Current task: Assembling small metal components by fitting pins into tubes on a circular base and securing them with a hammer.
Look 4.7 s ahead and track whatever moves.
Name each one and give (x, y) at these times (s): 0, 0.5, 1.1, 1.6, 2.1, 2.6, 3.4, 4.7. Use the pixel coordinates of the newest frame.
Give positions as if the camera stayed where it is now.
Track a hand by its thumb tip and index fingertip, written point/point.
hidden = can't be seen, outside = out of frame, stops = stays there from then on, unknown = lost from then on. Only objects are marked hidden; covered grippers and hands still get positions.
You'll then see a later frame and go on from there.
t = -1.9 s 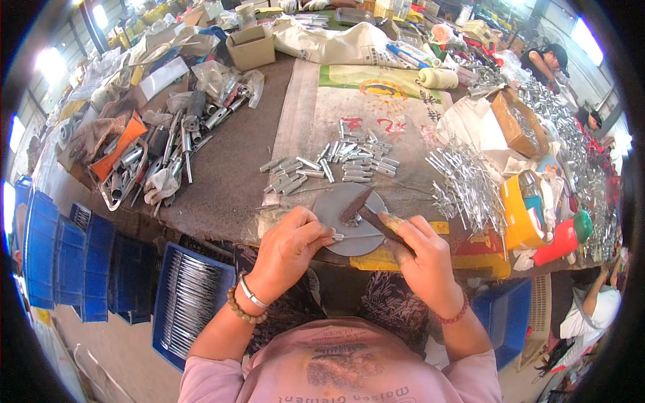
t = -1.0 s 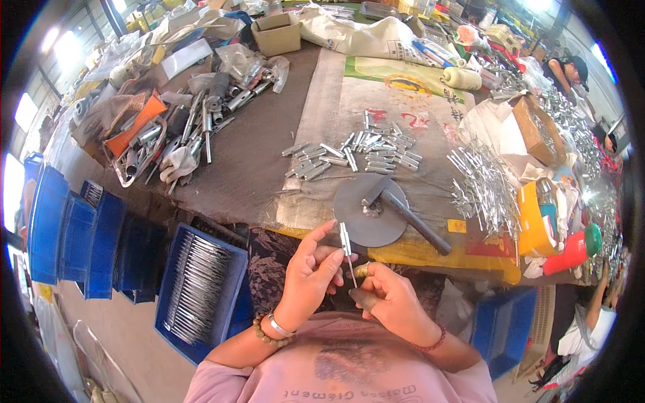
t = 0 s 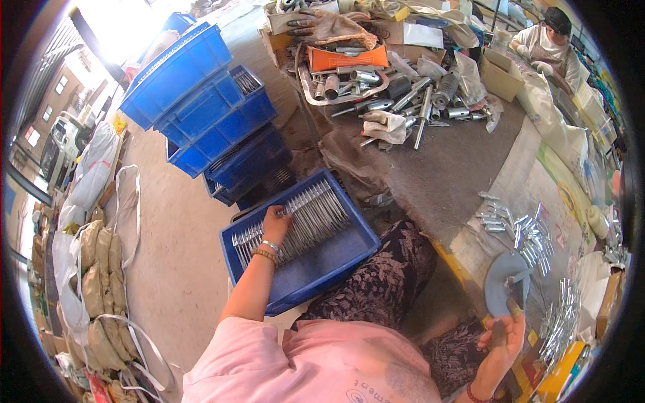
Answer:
short silver tube: hidden hidden hidden (488, 266) (487, 289) stops
thin silver rod: hidden hidden hidden hidden (525, 315) (494, 299) (489, 297) (494, 296)
left hand: (290, 215)/(282, 206) (332, 177)/(331, 173) (485, 235)/(487, 227) (489, 263)/(497, 253) (479, 290)/(491, 282) (477, 286)/(485, 280) stops
right hand: (502, 319)/(512, 303) (483, 322)/(490, 309) (476, 349)/(486, 335) (545, 337)/(551, 333) (524, 332)/(528, 322) (496, 313)/(497, 310) (497, 314)/(500, 305) (496, 307)/(504, 297)

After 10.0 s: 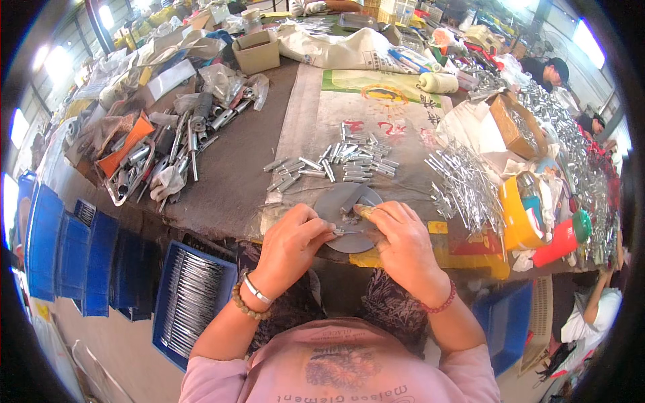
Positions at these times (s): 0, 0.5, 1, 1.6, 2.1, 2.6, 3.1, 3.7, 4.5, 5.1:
dark metal hammer: (376, 209) (376, 209) (376, 209) (376, 209) (380, 225) (382, 222) (384, 202) (386, 203) (379, 216) (385, 207)
right hand: (378, 234)/(364, 217) (373, 238)/(371, 236) (369, 239)/(372, 238) (375, 232)/(374, 220) (402, 251)/(385, 224) (408, 251)/(395, 225) (396, 217)/(384, 199) (351, 235)/(348, 228) (402, 243)/(387, 215) (404, 227)/(389, 196)

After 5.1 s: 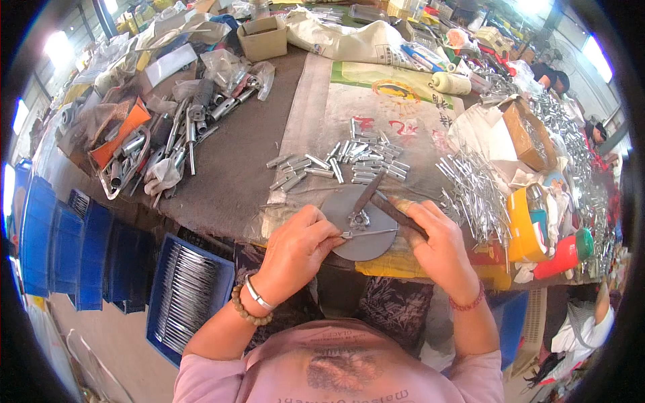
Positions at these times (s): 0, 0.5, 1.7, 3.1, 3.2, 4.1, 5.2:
thin silver rod: (374, 233) hidden (372, 229) (350, 240) (349, 239) (360, 240) hidden
right hand: (412, 234)/(400, 201) (357, 238)/(356, 232) (406, 231)/(401, 205) (365, 241)/(365, 241) (363, 243)/(362, 241) (373, 226)/(362, 217) (352, 238)/(343, 220)

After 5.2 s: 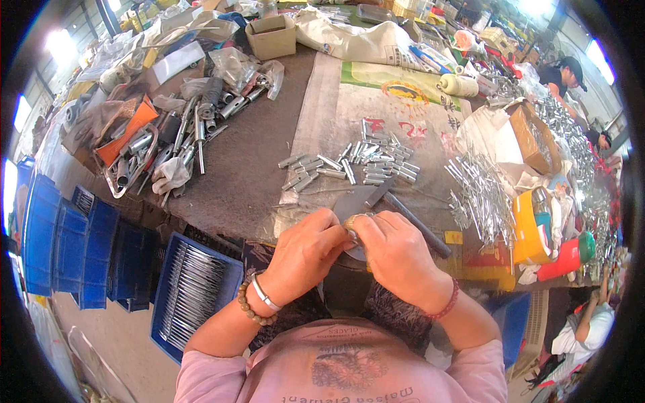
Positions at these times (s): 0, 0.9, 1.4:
dark metal hammer: (404, 213) (412, 246) (389, 249)
right hand: (364, 240)/(356, 222) (416, 267)/(409, 243) (403, 277)/(389, 253)

